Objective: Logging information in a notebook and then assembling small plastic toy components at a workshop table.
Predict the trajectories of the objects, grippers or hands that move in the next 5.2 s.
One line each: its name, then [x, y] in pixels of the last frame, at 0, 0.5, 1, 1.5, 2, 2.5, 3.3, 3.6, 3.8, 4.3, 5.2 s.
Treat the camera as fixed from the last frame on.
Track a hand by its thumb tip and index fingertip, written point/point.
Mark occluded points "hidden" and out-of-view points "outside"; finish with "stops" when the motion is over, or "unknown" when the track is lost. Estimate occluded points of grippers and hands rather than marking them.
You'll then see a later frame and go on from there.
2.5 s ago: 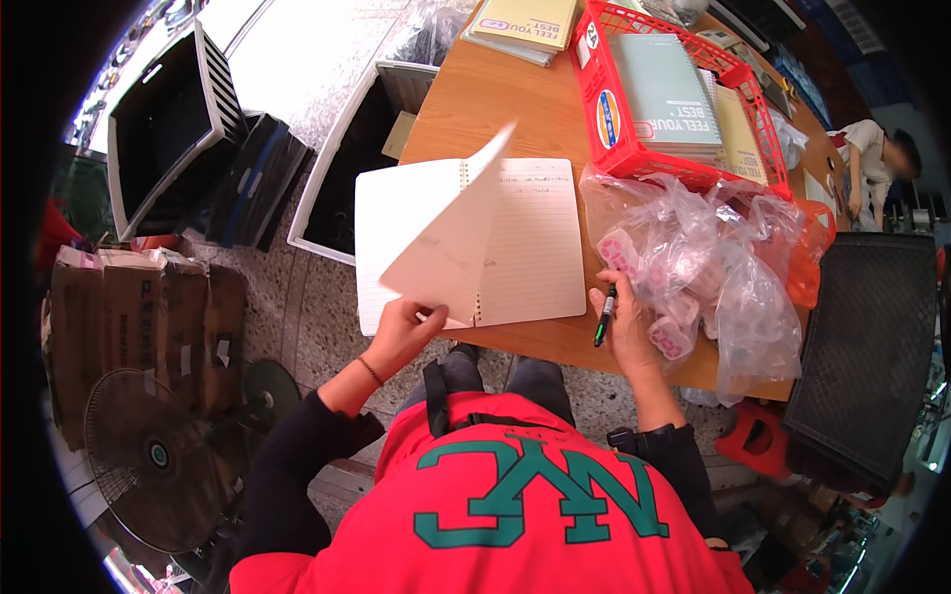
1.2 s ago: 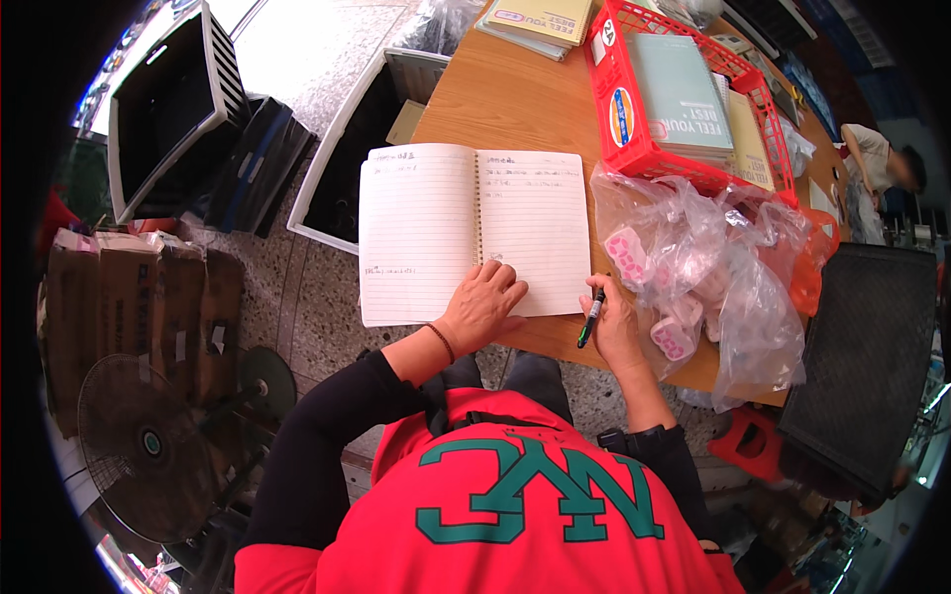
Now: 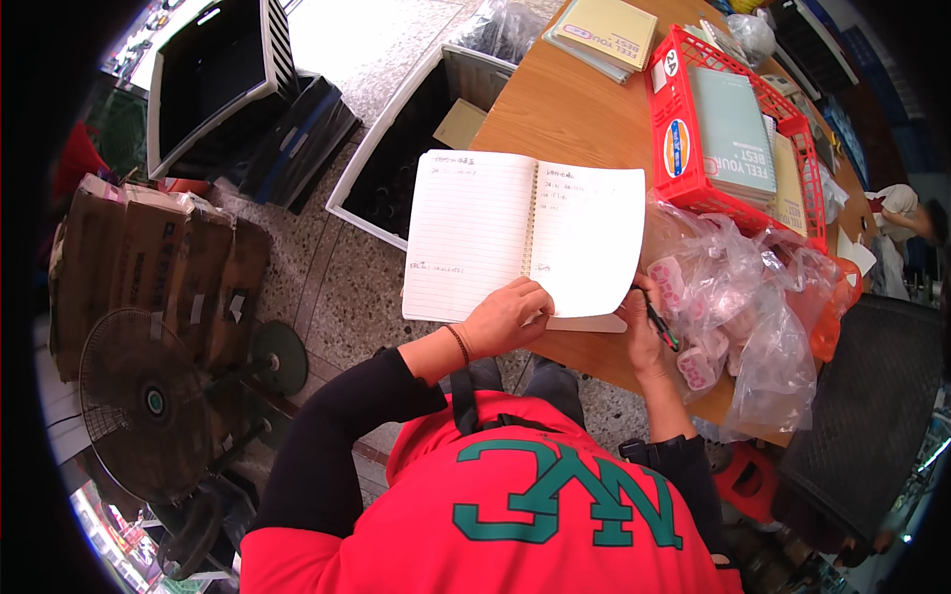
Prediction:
black multicolor pen: [658, 322] [524, 319] [523, 321] [523, 323] [522, 323] [522, 323] [523, 322] [523, 322] [523, 321] [648, 280] [634, 255]
left hand: [540, 317]/[544, 312] [462, 342]/[465, 301] [417, 261]/[425, 267] [425, 265]/[428, 274] [425, 265]/[425, 277] [426, 266]/[425, 279] [428, 266]/[426, 280] [429, 267]/[427, 281] [430, 270]/[432, 276] [593, 294]/[589, 286] [386, 260]/[382, 250]
right hand: [640, 289]/[628, 277] [505, 318]/[500, 283] unknown

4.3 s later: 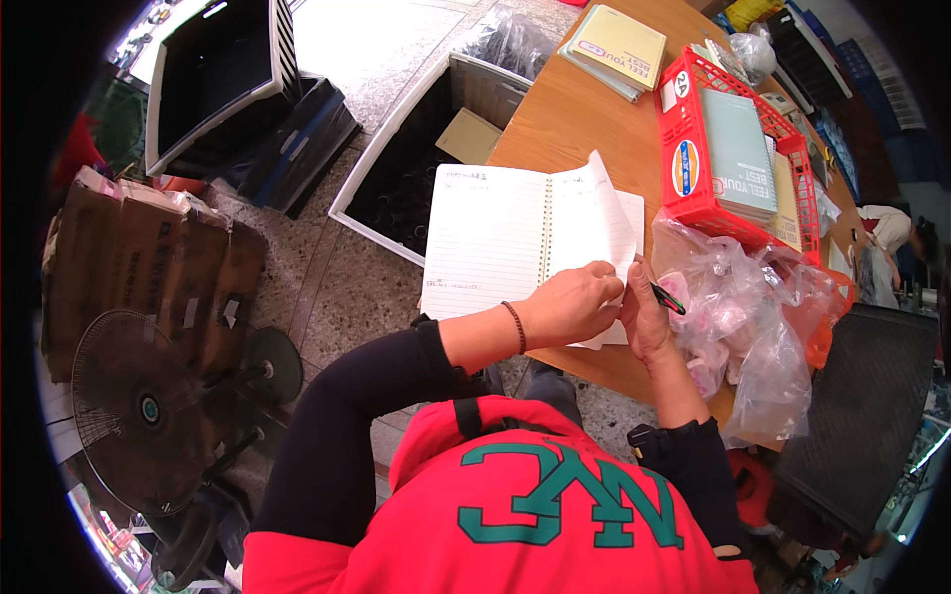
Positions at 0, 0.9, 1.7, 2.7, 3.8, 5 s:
black multicolor pen: [663, 296] [647, 271] [614, 214] [613, 215] [616, 216] [622, 221]
left hand: [613, 309]/[608, 301] [405, 270]/[402, 260] [560, 286]/[572, 244] unknown
right hand: [639, 263]/[618, 252] [623, 247]/[614, 234] [578, 196]/[587, 200] [576, 197]/[586, 199] [581, 197]/[591, 199] [588, 198]/[598, 200]

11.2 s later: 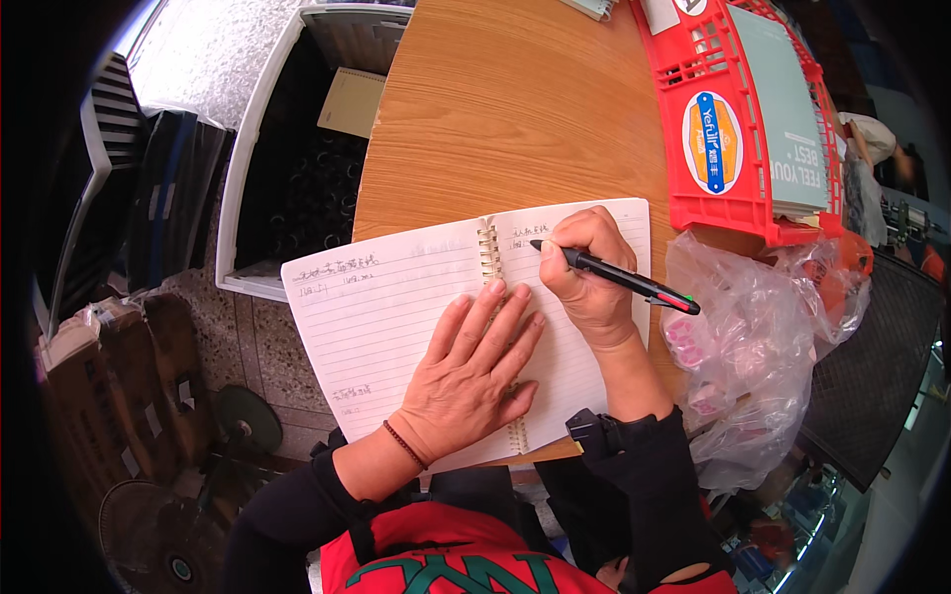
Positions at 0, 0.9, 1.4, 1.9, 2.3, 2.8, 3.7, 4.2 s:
yellow spiral notebook: [486, 333] [496, 352] [525, 358] [562, 304] [859, 90] [796, 130] stops
black multicolor pen: [617, 276] [653, 265] [600, 309] [604, 290] [663, 374] [776, 344] [815, 144] [815, 144]
left hand: [528, 388]/[538, 321] [423, 362]/[429, 303] [342, 446]/[388, 381] [518, 319]/[464, 268] unknown
right hand: [545, 246]/[562, 243] [618, 237]/[627, 217] [628, 341]/[651, 299] [674, 351]/[677, 307] [760, 441]/[776, 397] [858, 363]/[872, 341] [740, 484]/[746, 477] [701, 491]/[705, 485]

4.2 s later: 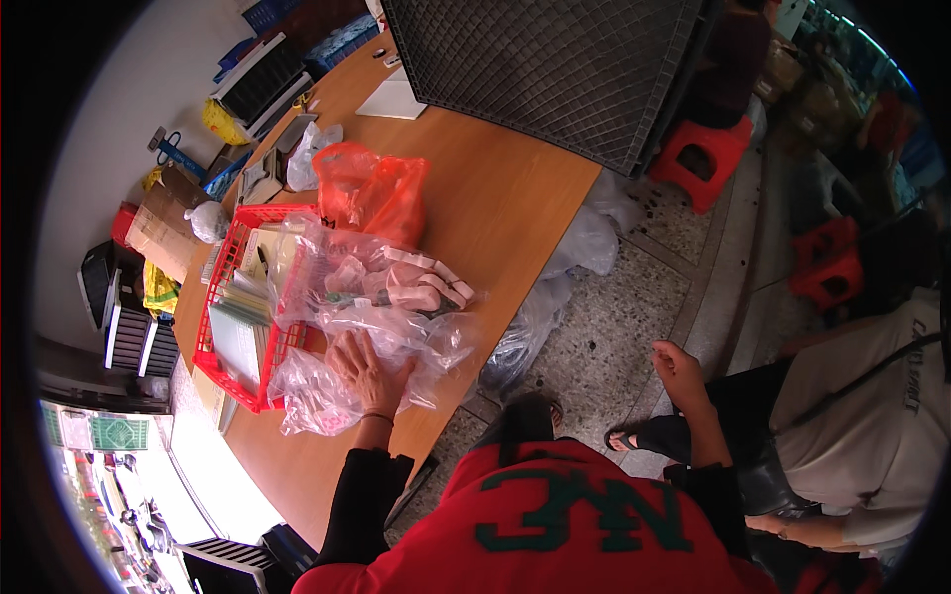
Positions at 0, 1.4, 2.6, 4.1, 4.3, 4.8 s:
left hand: [408, 363]/[361, 331] [634, 232]/[623, 227] [741, 123]/[731, 119] [772, 99]/[768, 102] [772, 103]/[767, 106] [767, 110]/[763, 113]
right hand: [655, 359]/[656, 345] [744, 251]/[743, 247] [791, 149]/[789, 148] [760, 102]/[756, 102] [760, 99]/[757, 99] [765, 94]/[762, 94]

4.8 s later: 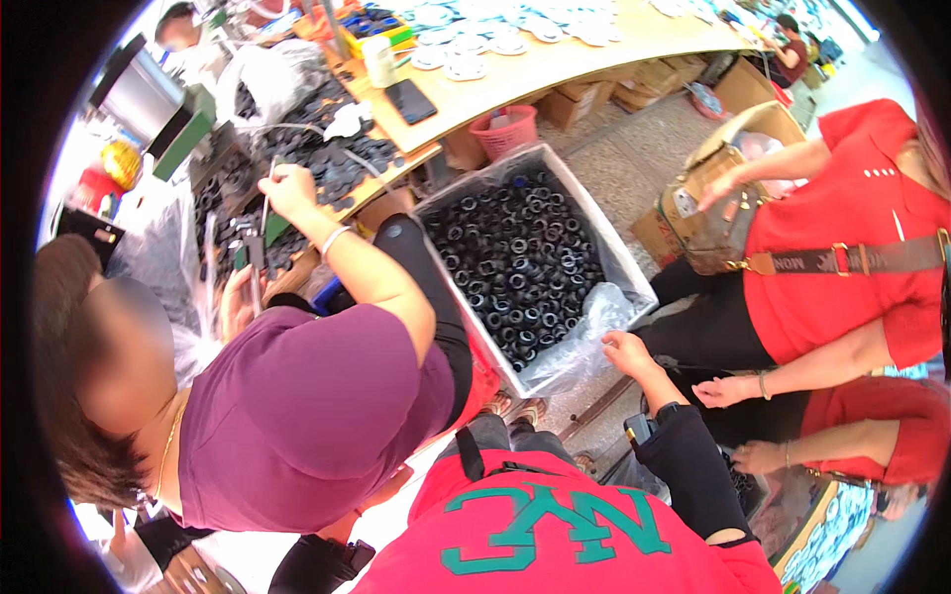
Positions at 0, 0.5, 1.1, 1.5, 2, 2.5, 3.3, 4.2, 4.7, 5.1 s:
left hand: [406, 472]/[403, 466] [453, 434]/[456, 428] [526, 332]/[517, 308] [516, 367]/[503, 352] [576, 320]/[560, 318] [607, 236]/[596, 235] [646, 217]/[632, 218] [660, 233]/[648, 230] [680, 133]/[675, 134] [671, 126]/[663, 128]
right hand: [605, 349]/[604, 342] [648, 339]/[646, 332] [678, 312]/[675, 307] [708, 255]/[705, 247] [735, 169]/[735, 153] [735, 181]/[731, 163] [735, 190]/[719, 162] [741, 190]/[728, 161] [745, 188]/[734, 160] [740, 188]/[736, 168]

